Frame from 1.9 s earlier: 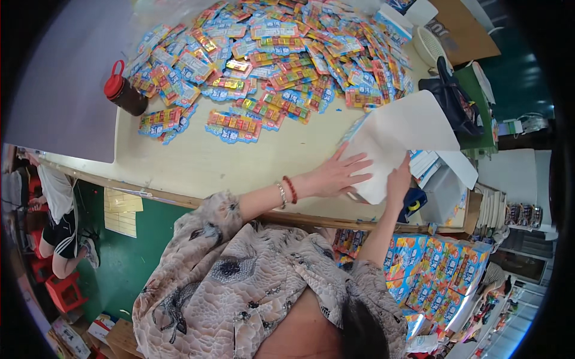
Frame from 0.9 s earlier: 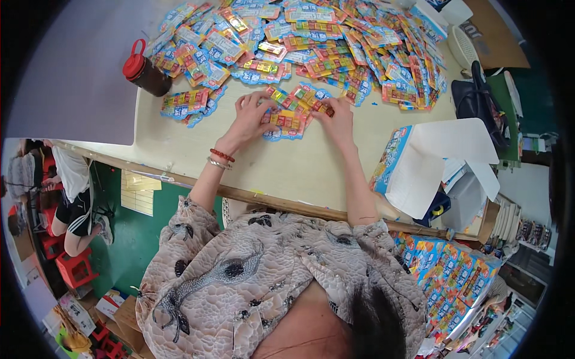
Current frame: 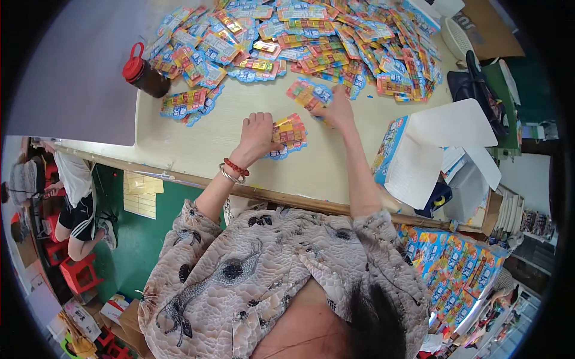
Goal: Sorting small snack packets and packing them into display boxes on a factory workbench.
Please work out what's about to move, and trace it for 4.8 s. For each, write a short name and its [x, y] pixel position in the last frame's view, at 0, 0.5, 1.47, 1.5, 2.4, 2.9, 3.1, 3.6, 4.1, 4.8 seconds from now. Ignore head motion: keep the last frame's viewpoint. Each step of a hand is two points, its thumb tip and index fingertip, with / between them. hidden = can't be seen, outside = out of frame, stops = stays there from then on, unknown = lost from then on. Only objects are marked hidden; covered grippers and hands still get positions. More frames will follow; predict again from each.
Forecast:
stack of colorful snack packets: [287, 136] [292, 138] [281, 133] [281, 133] [284, 133] [296, 121] [296, 125] [291, 142] [290, 143] [277, 149]
left hand: [278, 148]/[269, 124] [294, 148]/[282, 124] [265, 142]/[265, 118] [265, 141]/[265, 117] [269, 142]/[269, 124] [280, 127]/[282, 95] [280, 134]/[286, 100] [273, 155]/[280, 127] [278, 157]/[269, 111] [269, 164]/[259, 119]
right hand: [311, 113]/[330, 94] [330, 150]/[344, 139] [323, 57]/[331, 42] [322, 58]/[330, 43] [331, 118]/[337, 93] [304, 104]/[315, 85] [304, 110]/[314, 95] [313, 88]/[313, 83] [340, 125]/[334, 104] [269, 130]/[271, 127]

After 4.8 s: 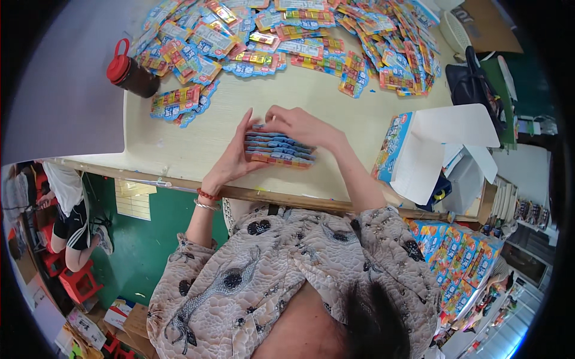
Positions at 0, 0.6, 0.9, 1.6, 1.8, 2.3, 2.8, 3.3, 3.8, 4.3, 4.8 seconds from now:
stack of colorful snack packets: [279, 149] [284, 150] [284, 147] [284, 146] [271, 140] [271, 143] [274, 144] [262, 145] [264, 149] [271, 146] [280, 148]
single colorful snack packet: [322, 64] [312, 70] [310, 95] stops
left hand: [270, 163]/[258, 116] [273, 166]/[268, 133] [270, 167]/[267, 130] [272, 168]/[259, 125] [265, 163]/[247, 125] [264, 165]/[251, 123] [265, 171]/[254, 123] [259, 170]/[233, 119] [260, 171]/[238, 124] [268, 173]/[227, 117] [269, 175]/[239, 117]
right hand: [269, 128]/[270, 124] [342, 100]/[356, 99] [320, 129]/[320, 117] [257, 73]/[266, 47] [265, 93]/[284, 80] [274, 113]/[271, 94] [269, 70]/[265, 56] [252, 89]/[243, 78] [276, 57]/[265, 46] [316, 139]/[303, 118] [323, 141]/[318, 122]

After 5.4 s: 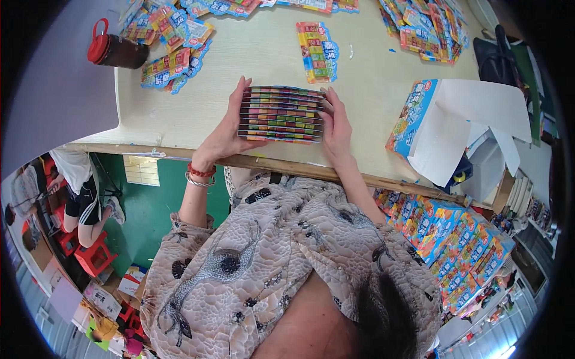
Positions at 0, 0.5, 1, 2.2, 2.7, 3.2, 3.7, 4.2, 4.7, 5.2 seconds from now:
white and blue cardboard display box: [433, 130] [433, 130] [433, 130] [433, 130] [432, 138] [432, 134] [429, 132] [427, 55] stops
stack of colorful snack packets: [282, 114] [282, 113] [280, 113] [428, 154] [426, 154] [424, 156] [426, 161] [418, 73] [420, 77] [419, 66]
left hand: [268, 144]/[242, 76] [271, 143]/[242, 79] [268, 141]/[247, 81] [409, 159]/[435, 130] [411, 168]/[422, 125] [404, 157]/[415, 130] [405, 156]/[435, 145] [388, 64]/[432, 51] [395, 79]/[439, 63] [245, 11]/outside
right hand: [325, 111]/[328, 89] [324, 110]/[324, 89] [306, 136]/[319, 76] [431, 177]/[451, 143] [431, 181]/[432, 172] [424, 181]/[424, 177] [445, 154]/[450, 151] [449, 76]/[453, 81] [430, 86]/[430, 80] outside

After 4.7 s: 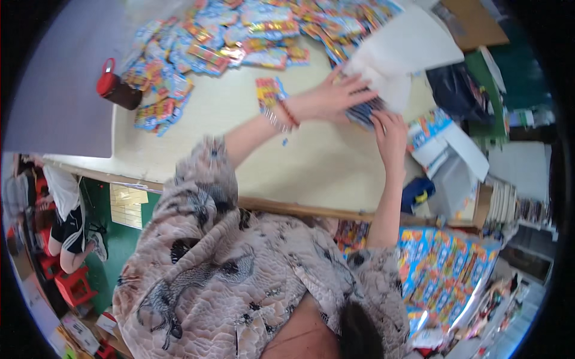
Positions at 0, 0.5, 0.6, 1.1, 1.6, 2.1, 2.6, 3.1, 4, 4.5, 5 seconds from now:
stack of colorful snack packets: hidden hidden hidden hidden [280, 105] [285, 114] [288, 119] [287, 117] [266, 146] [262, 171] [224, 155]
left hand: [343, 118]/[377, 93] [219, 69]/[210, 50] [217, 51]/[203, 34] [234, 54]/[218, 41] [219, 100]/[207, 89] [253, 97]/[254, 63] [260, 87]/[252, 73] [274, 86]/[275, 83] [258, 150]/[270, 142] [246, 178]/[249, 165] [218, 159]/[219, 153]
right hand: [376, 118]/[376, 112] [286, 55]/[302, 42] [284, 30]/[301, 20] [256, 61]/[268, 42] [290, 118]/[299, 95] [287, 129]/[286, 95] [293, 136]/[286, 117] [298, 138]/[304, 110] [299, 137]/[304, 128] [315, 138]/[320, 125] [247, 168]/[248, 158]

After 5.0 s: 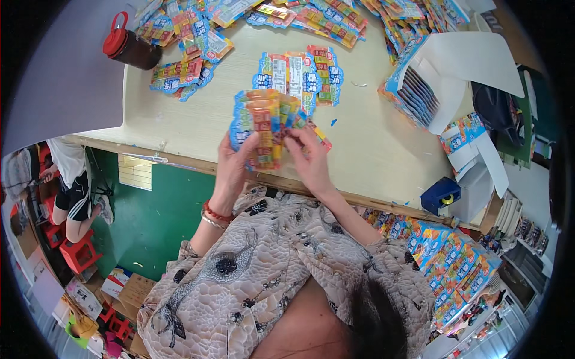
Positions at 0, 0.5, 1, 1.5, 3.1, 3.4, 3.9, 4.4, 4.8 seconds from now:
stack of colorful snack packets: [261, 128] [258, 131] [220, 119] [259, 115] [254, 138] [258, 120] [265, 109] stops
left hand: [256, 134]/[255, 125] [251, 129]/[252, 118] [223, 121]/[211, 111] [257, 134]/[248, 101] [235, 150]/[241, 125] [243, 133]/[242, 81] [251, 125]/[251, 93] stops
right hand: [286, 145]/[287, 133] [307, 125]/[305, 126] [269, 105]/[294, 76] [303, 94]/[304, 80] [302, 83]/[293, 87] [297, 105]/[291, 109] [281, 31]/[284, 16] [270, 55]/[245, 36] [274, 61]/[267, 40]

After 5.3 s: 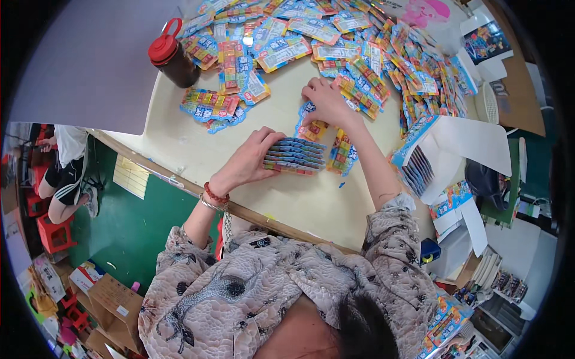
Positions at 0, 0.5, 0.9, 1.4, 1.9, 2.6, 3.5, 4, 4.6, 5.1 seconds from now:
stack of colorful snack packets: [295, 155] [295, 158] [295, 159] [296, 161] [296, 163] [295, 154] [299, 159] [294, 156] [290, 164] [286, 165]
left hand: [276, 171]/[284, 138] [278, 167]/[282, 123] [278, 175]/[287, 138] [280, 177]/[289, 139] [279, 178]/[290, 137] [280, 170]/[274, 118] [280, 179]/[293, 125] [279, 178]/[262, 110] [279, 191]/[261, 119] [268, 185]/[258, 124]
right hand: [308, 123]/[307, 99] [299, 140]/[302, 137] [356, 108]/[369, 99] [311, 139]/[315, 126] [316, 116]/[328, 105] [318, 144]/[304, 133] [319, 107]/[321, 80] [327, 146]/[320, 146] [336, 177]/[329, 143] [328, 170]/[329, 141]

